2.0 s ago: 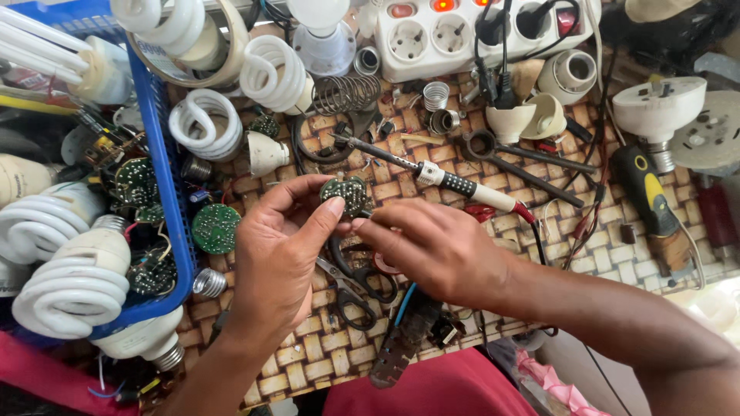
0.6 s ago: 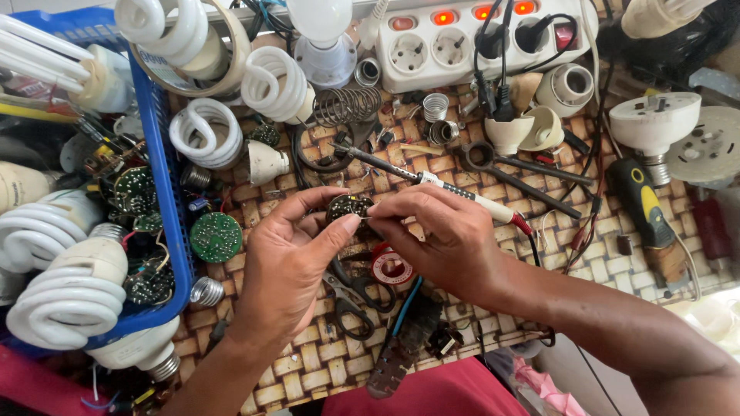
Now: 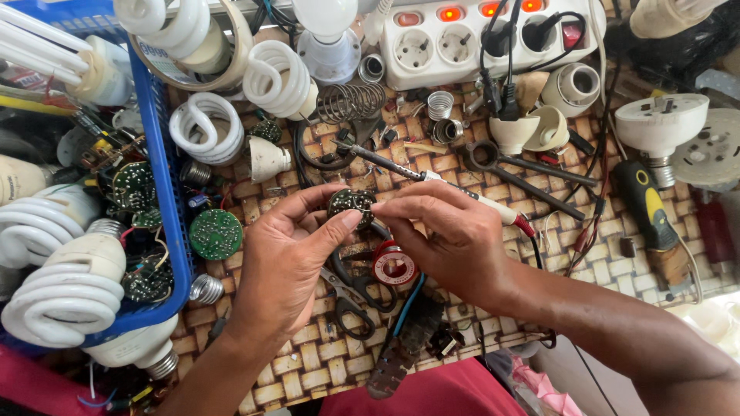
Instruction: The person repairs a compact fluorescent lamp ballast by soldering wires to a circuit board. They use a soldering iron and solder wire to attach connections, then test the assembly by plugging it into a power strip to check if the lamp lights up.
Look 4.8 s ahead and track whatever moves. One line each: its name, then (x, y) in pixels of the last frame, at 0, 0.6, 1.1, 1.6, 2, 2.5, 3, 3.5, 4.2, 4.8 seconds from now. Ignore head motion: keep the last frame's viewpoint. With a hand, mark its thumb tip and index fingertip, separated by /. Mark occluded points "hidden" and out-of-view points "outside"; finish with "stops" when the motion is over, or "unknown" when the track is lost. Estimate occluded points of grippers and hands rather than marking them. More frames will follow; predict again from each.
small round green circuit board with wires: (350, 207) (352, 206) (352, 210) (339, 208) (315, 192) (309, 188) (325, 194) (330, 191) (328, 191) (325, 196)
soldering iron with white and black handle: (430, 179) (430, 179) (430, 179) (434, 184) (434, 181) (441, 180) (435, 188) (373, 185) stops
left hand: (354, 213)/(344, 186) (355, 213)/(346, 187) (354, 214)/(347, 192) (341, 211)/(338, 189) (322, 191)/(319, 176) (315, 188)/(315, 172) (329, 194)/(328, 178) stops
right hand: (383, 214)/(377, 209) (375, 220)/(378, 210) (372, 226)/(378, 213) (412, 206)/(417, 189) (438, 205)/(451, 173) (448, 200)/(448, 172) (411, 220)/(421, 181) (354, 203)/(359, 189) stops

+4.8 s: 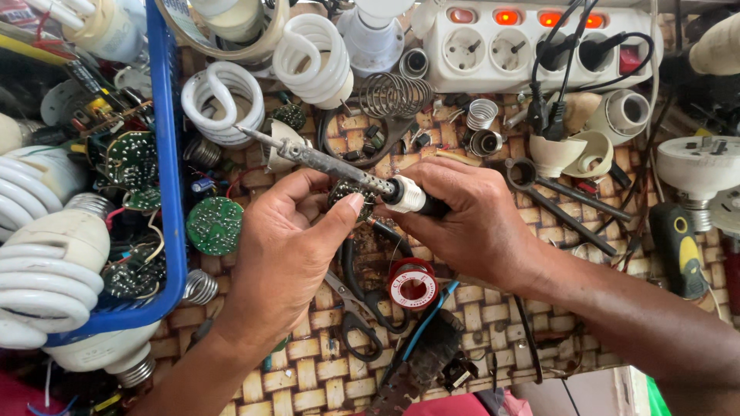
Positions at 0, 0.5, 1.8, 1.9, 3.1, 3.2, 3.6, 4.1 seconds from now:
small round green circuit board with wires: (353, 199) (349, 202) (345, 193) (341, 192) (291, 164) stops
soldering iron with white and black handle: (405, 194) (404, 194) (409, 186) (414, 181) (453, 148) stops
left hand: (360, 198)/(361, 182) (353, 195)/(357, 186) (353, 196)/(344, 176) (348, 195)/(341, 171) (296, 165)/(286, 138) stops
right hand: (382, 209)/(393, 192) (381, 207)/(391, 189) (380, 215)/(388, 176) (387, 218)/(393, 170) (426, 170)/(447, 135) stops

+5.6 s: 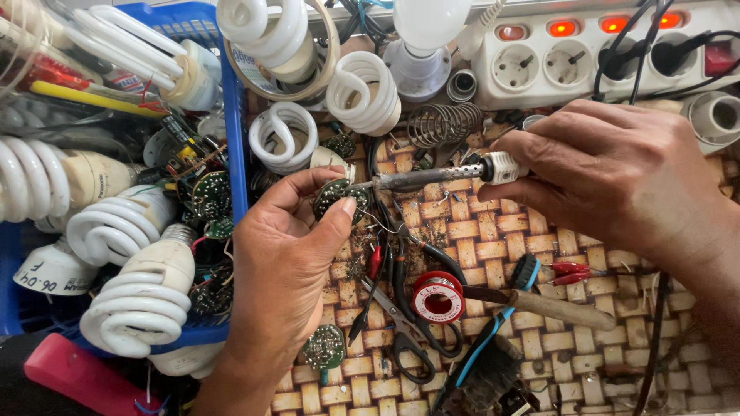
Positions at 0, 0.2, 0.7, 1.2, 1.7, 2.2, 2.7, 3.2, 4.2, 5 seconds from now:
small round green circuit board with wires: (341, 200) (341, 200) (342, 199) (342, 199) (342, 199) (342, 202) (343, 202) (342, 200) (380, 214) (387, 221)
soldering iron with white and black handle: (502, 168) (502, 165) (507, 165) (508, 165) (509, 165) (508, 168) (510, 168) (508, 170) (451, 211) (447, 207)
left hand: (352, 203)/(339, 175) (352, 203)/(339, 175) (353, 203)/(338, 175) (354, 203)/(339, 172) (356, 206)/(341, 175) (356, 206)/(343, 175) (356, 204)/(342, 176) (354, 206)/(342, 176) (394, 225)/(382, 192) (395, 226)/(394, 198)
right hand: (478, 185)/(509, 151) (481, 182)/(507, 146) (480, 183)/(506, 145) (483, 181)/(505, 141) (483, 183)/(510, 148) (487, 188)/(508, 148) (485, 190)/(511, 151) (482, 194)/(508, 153) (424, 230)/(429, 214) (424, 224)/(442, 228)

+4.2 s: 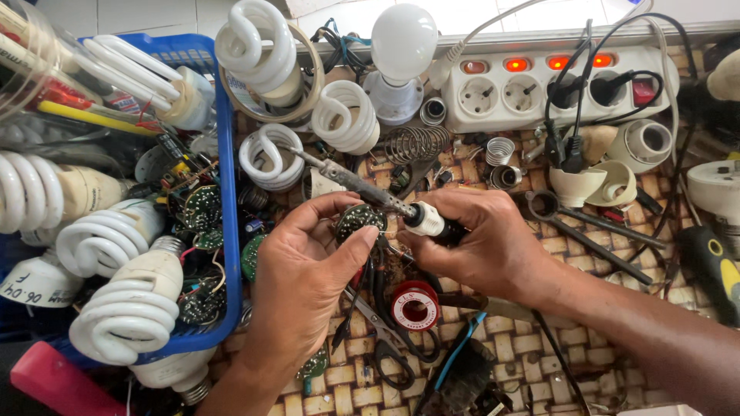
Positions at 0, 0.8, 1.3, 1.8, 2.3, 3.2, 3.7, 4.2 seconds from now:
small round green circuit board with wires: (361, 223) (367, 229) (360, 232) (335, 225) (323, 217) (310, 213) (317, 215) (319, 217)
soldering iron with white and black handle: (424, 220) (421, 216) (415, 224) (455, 199) (463, 195) (464, 194) (473, 191) (472, 193)
left hand: (374, 233)/(362, 203) (374, 233)/(373, 208) (371, 233)/(372, 214) (342, 224)/(343, 207) (332, 215)/(330, 192) (320, 214)/(316, 190) (329, 213)/(325, 193) (329, 216)/(326, 194)
right hand: (401, 238)/(405, 223) (401, 232)/(417, 235) (393, 245)/(405, 237) (441, 229)/(440, 184) (443, 222)/(454, 178) (443, 218)/(456, 174) (453, 221)/(468, 179) (452, 217)/(466, 179)

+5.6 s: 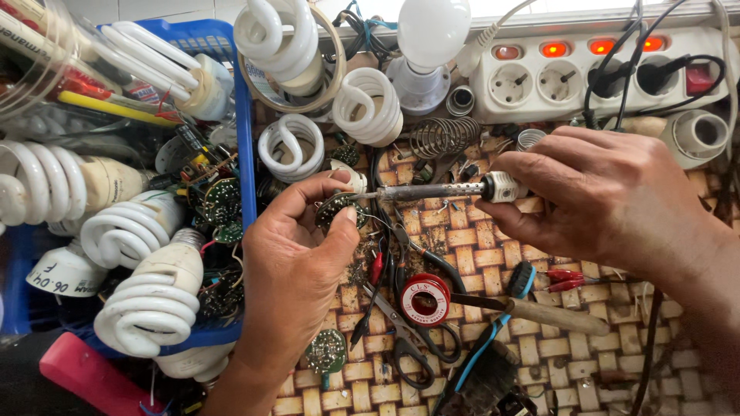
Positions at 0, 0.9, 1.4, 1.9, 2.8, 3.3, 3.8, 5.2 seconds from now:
small round green circuit board with wires: (341, 213) (339, 210) (338, 208) (337, 202) (335, 200) (344, 198) (344, 198) (369, 220)
soldering iron with white and black handle: (503, 187) (496, 189) (494, 188) (490, 188) (492, 182) (510, 173) (496, 185) (515, 210)
left hand: (352, 213)/(348, 187) (350, 209)/(347, 189) (346, 206)/(343, 184) (344, 204)/(338, 182) (339, 199)/(340, 174) (343, 206)/(339, 174) (344, 210)/(330, 174) (372, 229)/(365, 198)
right hand: (481, 202)/(488, 167) (473, 212)/(488, 172) (469, 204)/(486, 168) (471, 209)/(488, 172) (477, 197)/(498, 163) (473, 188)/(495, 149) (467, 208)/(486, 167) (495, 235)/(502, 197)

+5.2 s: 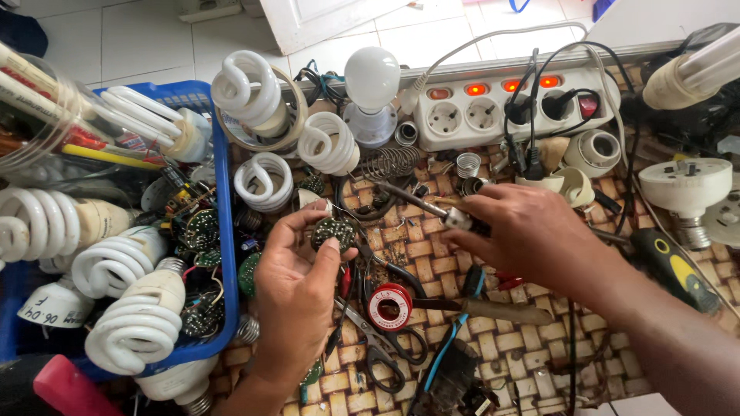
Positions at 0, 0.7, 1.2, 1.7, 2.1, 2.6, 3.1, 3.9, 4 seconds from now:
small round green circuit board with wires: (333, 235) (316, 233) (315, 235) (313, 229) (324, 230) (333, 236) (348, 241) (319, 248) (312, 249)
red spool of solder wire: (390, 307) (390, 307) (387, 338) (382, 379) (360, 385) (360, 375) stops
left hand: (335, 242)/(328, 216) (328, 233)/(326, 208) (351, 240)/(333, 204) (326, 237)/(323, 207) (299, 223)/(331, 209) (308, 223)/(348, 216) (326, 226)/(354, 230) (295, 235)/(330, 225) (289, 239)/(312, 220)
right hand: (445, 242)/(450, 209) (374, 281)/(367, 264) (370, 322)/(372, 313) (364, 368)/(366, 372) (372, 377)/(333, 365) (380, 253)/(379, 239) (384, 240)/(390, 226) (404, 231)/(388, 245) (381, 242)/(378, 244)

